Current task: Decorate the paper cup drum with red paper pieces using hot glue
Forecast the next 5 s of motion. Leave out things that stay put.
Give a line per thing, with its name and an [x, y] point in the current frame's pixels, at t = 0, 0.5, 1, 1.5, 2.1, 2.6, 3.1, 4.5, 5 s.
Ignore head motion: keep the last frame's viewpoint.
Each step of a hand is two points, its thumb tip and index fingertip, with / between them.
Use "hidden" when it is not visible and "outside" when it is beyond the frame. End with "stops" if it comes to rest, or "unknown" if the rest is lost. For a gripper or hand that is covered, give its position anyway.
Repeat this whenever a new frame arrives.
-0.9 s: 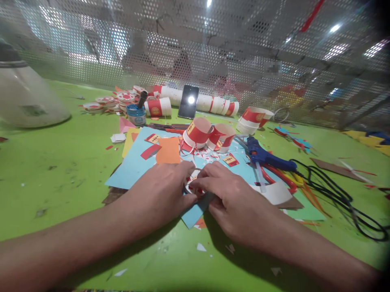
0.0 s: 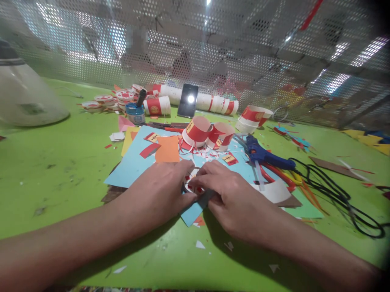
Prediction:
round red-and-white paper cup drum: [193, 182] [193, 182] [192, 181] [192, 181] [194, 180] [194, 180] [194, 181] [203, 182] [201, 166]
left hand: [191, 188]/[188, 185] [190, 190]/[189, 184] [190, 188]/[188, 184] [189, 189]/[190, 181] [192, 189]/[189, 174] [191, 188]/[190, 176] [188, 190]/[189, 179] [198, 190]/[205, 169] [202, 181]/[200, 154]
right hand: [208, 195]/[193, 197] [210, 195]/[192, 198] [209, 196]/[192, 201] [211, 196]/[192, 199] [209, 193]/[195, 198] [208, 194]/[195, 200] [209, 194]/[196, 200] [215, 170]/[207, 181] [206, 165]/[204, 161]

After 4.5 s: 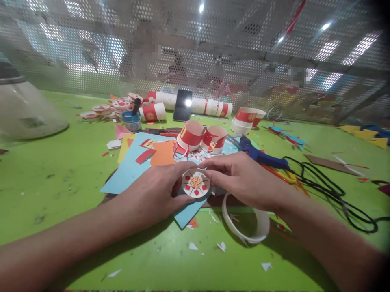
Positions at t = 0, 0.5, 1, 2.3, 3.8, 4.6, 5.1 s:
round red-and-white paper cup drum: [196, 184] [193, 169] [198, 186] [199, 183] [197, 185] [183, 168] [176, 159]
left hand: [191, 192]/[198, 172] [194, 184]/[193, 157] [195, 197]/[203, 177] [200, 197]/[196, 179] [195, 198]/[197, 174] [191, 177]/[176, 175] [189, 163]/[170, 168]
right hand: [206, 172]/[199, 184] [195, 169]/[195, 165] [203, 170]/[198, 159] [199, 172]/[200, 175] [201, 171]/[194, 178] [208, 156]/[211, 165] [231, 141]/[228, 146]

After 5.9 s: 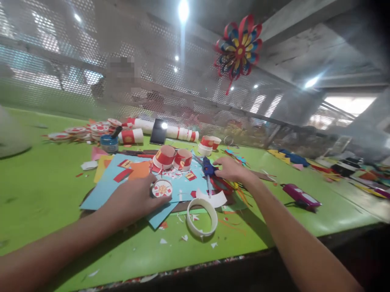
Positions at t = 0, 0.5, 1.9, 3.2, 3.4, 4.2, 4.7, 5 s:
blue hot glue gun: [210, 169] [210, 168] [182, 176] [179, 177] [179, 176] [178, 177] [177, 175] [181, 173]
left hand: [169, 194]/[155, 191] [167, 203]/[158, 185] [165, 202]/[154, 198] [166, 201]/[156, 196] stops
right hand: [211, 166]/[211, 163] [219, 174]/[212, 170] [187, 187]/[198, 194] [187, 187]/[201, 195] [187, 186]/[202, 194] [186, 186]/[194, 194] [184, 184]/[195, 192] [189, 183]/[195, 190]

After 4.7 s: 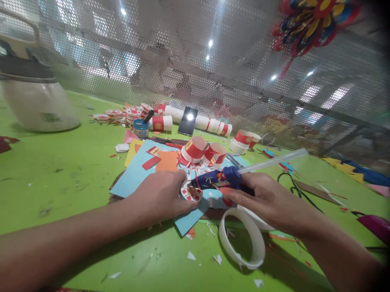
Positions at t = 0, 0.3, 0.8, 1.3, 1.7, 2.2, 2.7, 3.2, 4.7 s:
blue hot glue gun: [221, 179] [230, 177] [270, 148] [249, 167] [251, 171] stops
left hand: [194, 199]/[183, 192] [195, 198]/[183, 193] [195, 201]/[182, 191] [194, 201]/[191, 176] [202, 187]/[191, 169] [177, 141]/[187, 164] [169, 131]/[187, 157] [167, 128]/[179, 152] [170, 174]/[187, 158]
right hand: [222, 189]/[234, 201] [232, 190]/[234, 198] [262, 153]/[264, 145] [253, 175]/[248, 167] [249, 160]/[242, 160] [191, 178]/[186, 186] [200, 177]/[194, 183] [207, 182]/[210, 189] [224, 183]/[223, 192]

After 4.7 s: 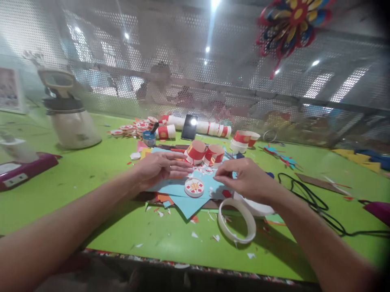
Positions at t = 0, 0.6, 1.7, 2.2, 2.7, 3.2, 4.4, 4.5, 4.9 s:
round red-and-white paper cup drum: [194, 187] [194, 187] [188, 187] [177, 191] [176, 183] [176, 183] [193, 187] stops
small red paper piece: hidden hidden hidden hidden hidden hidden [206, 172] [206, 173] [196, 180]
left hand: [175, 173]/[188, 159] [179, 165]/[191, 159] [191, 194]/[194, 164] [179, 195]/[191, 166] [177, 184]/[188, 159] [175, 186]/[189, 159] [199, 197]/[200, 164] [196, 198]/[199, 165] [196, 199]/[197, 184]
right hand: [219, 177]/[218, 184] [209, 176]/[208, 182] [208, 176]/[199, 176] [208, 175]/[206, 181] [205, 173]/[199, 178] [196, 180]/[199, 185] [208, 171]/[206, 178] [208, 172]/[207, 179] [200, 180]/[197, 186]

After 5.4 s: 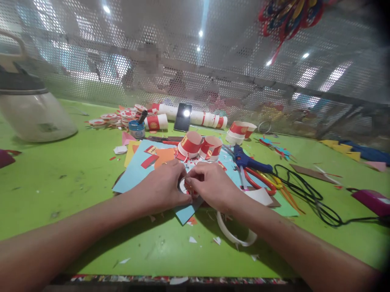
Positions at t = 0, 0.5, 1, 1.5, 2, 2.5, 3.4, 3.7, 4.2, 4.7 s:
right hand: [191, 180]/[187, 190] [191, 182]/[188, 189] [192, 182]/[188, 189] [193, 181]/[191, 191] [194, 184]/[192, 188] [198, 187]/[194, 196] [196, 186]/[195, 194] [198, 186]/[197, 195] [196, 186]/[195, 194] [194, 176]/[195, 183]

